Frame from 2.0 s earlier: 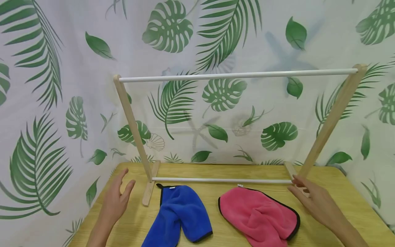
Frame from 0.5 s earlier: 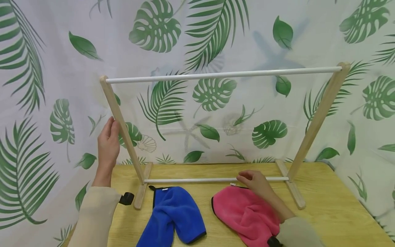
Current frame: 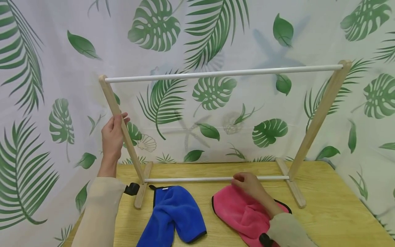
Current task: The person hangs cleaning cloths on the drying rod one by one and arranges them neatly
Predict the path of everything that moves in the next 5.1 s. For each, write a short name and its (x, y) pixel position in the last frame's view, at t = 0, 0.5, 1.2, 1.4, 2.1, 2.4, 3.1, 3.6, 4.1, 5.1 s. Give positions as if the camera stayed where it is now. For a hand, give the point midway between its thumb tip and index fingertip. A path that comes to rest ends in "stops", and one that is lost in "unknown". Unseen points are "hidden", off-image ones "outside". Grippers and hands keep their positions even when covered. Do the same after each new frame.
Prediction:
pink cleaning cloth: (247, 215) (247, 215) (246, 215) (247, 213) (255, 207) (253, 200) (250, 167) (251, 149) (257, 118) (256, 108)
right hand: (235, 175) (233, 182) (234, 181) (235, 180) (242, 168) (246, 158) (254, 128) (255, 102) (260, 68) (272, 64)

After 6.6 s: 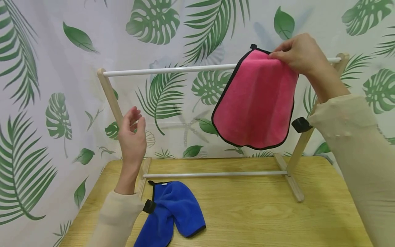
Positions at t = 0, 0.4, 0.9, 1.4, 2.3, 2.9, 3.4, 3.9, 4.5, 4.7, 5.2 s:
pink cleaning cloth: (256, 102) (256, 103) (256, 102) (256, 102) (254, 104) (248, 109) (236, 108) (223, 100) (221, 89) (222, 86) (223, 90)
left hand: (151, 114) (185, 124) (208, 135) (221, 137) (225, 135) (211, 133) (194, 118) (177, 88) (171, 59) (171, 57) (173, 61)

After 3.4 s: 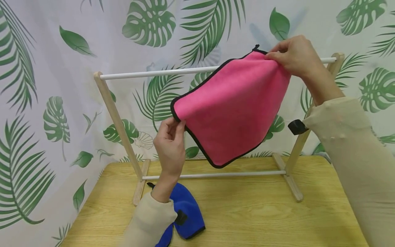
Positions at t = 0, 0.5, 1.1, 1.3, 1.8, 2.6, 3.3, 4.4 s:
pink cleaning cloth: (233, 108) (221, 101) (218, 90) (219, 87) (220, 91) (225, 96) stops
left hand: (191, 120) (174, 90) (168, 61) (168, 59) (169, 63) (177, 75) (179, 71) (180, 77)
right hand: (268, 61) (269, 61) (268, 62) (268, 62) (269, 62) (269, 62) (271, 62) (273, 69)

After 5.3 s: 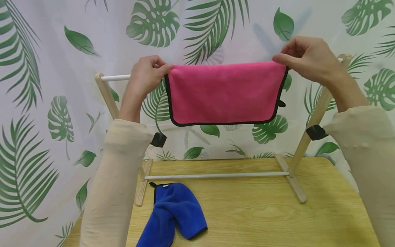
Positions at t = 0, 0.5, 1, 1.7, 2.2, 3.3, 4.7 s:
right hand: (277, 67) (276, 68) (277, 69) (275, 72) (275, 71) (276, 71) (327, 63)

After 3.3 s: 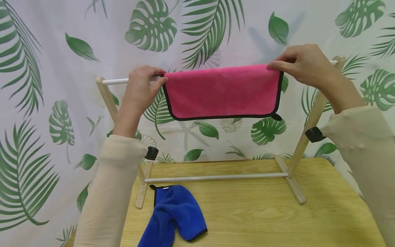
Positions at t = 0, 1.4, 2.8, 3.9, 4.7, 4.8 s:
pink cleaning cloth: (223, 93) (223, 92) (220, 93) (204, 94) (180, 97) (177, 97)
left hand: (176, 81) (175, 80) (179, 91) (162, 90) (141, 91) (138, 91)
right hand: (272, 73) (321, 65) stops

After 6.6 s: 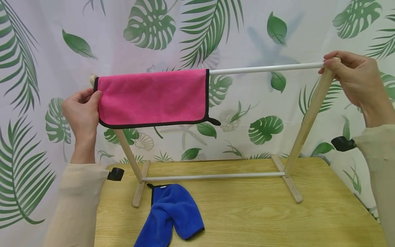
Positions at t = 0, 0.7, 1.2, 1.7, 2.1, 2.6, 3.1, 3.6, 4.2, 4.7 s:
left hand: (112, 90) (116, 109) (136, 137) (149, 159) (156, 173) (159, 184) (161, 189) (164, 192) (165, 195) (163, 191)

